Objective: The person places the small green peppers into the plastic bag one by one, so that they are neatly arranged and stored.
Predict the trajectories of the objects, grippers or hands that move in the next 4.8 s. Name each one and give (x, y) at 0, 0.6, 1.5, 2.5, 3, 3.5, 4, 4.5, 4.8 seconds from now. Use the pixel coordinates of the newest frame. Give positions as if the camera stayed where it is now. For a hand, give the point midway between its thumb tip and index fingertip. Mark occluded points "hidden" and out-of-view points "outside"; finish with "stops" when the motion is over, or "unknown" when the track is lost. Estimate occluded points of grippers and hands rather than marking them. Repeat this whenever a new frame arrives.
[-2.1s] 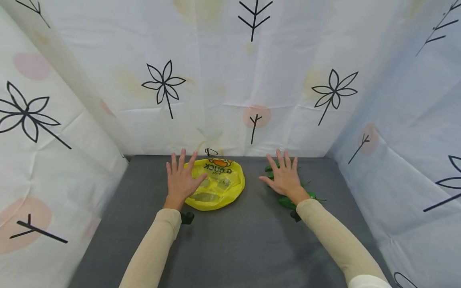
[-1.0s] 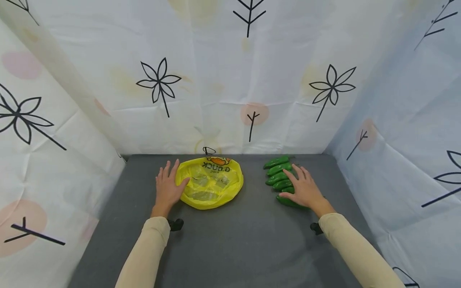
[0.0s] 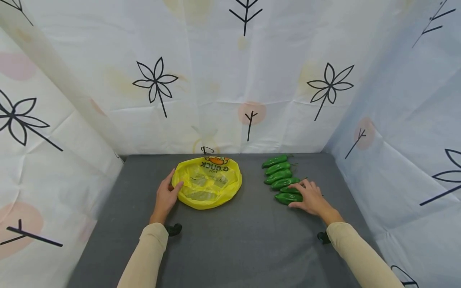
small green pepper: (290, 198) (290, 198) (287, 199) (274, 179) (264, 172) (251, 167) (243, 162) (231, 160) (225, 159)
right hand: (289, 197) (290, 200) (287, 199) (273, 179) (264, 171) (251, 167) (242, 162) (231, 159) (227, 158)

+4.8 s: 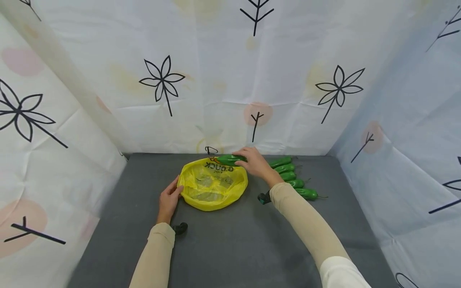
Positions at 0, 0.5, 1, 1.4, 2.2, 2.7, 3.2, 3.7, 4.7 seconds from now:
small green pepper: (231, 160) (224, 161) (218, 163) (212, 164) (207, 170) stops
right hand: (232, 159) (225, 159) (218, 161) (213, 162) (209, 168) (207, 170) (206, 170) (206, 168) (209, 157)

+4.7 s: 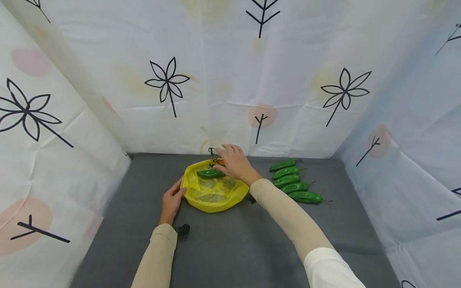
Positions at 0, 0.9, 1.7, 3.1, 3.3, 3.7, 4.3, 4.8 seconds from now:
right hand: (213, 158) (225, 160) unknown

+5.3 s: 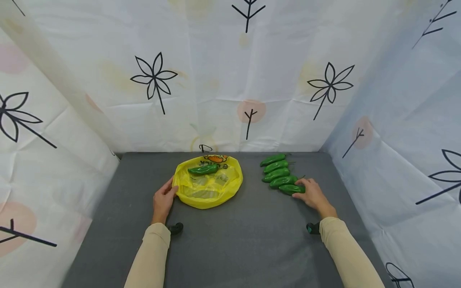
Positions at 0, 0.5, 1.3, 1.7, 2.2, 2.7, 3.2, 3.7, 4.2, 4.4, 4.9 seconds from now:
small green pepper: (295, 190) (293, 190) (286, 183) (282, 176) (278, 171) (268, 167) (255, 165) (242, 163) (233, 164) (229, 165) (222, 164)
right hand: (294, 190) (292, 191) (287, 183) (284, 176) (278, 171) (268, 166) (254, 164) (241, 162) (232, 163) (229, 163) (221, 163)

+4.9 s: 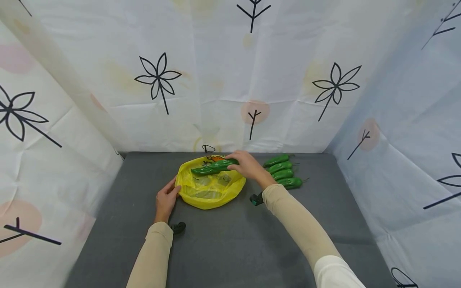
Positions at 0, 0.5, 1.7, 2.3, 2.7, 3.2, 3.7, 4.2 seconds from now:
small green pepper: (225, 165) (217, 164) (205, 170) (205, 172) (204, 174) (205, 177) stops
right hand: (224, 163) (217, 164) (204, 169) (206, 171) (205, 172) (206, 173) (205, 167) (209, 162)

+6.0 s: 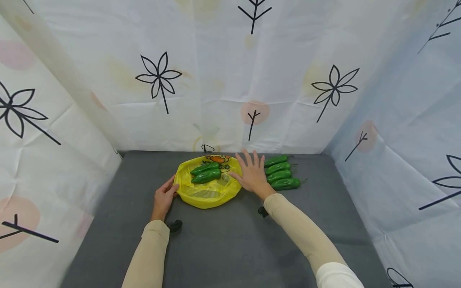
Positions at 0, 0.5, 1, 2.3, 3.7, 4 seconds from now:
right hand: (232, 163) (240, 166) (249, 169) (278, 180) (287, 187) (285, 187)

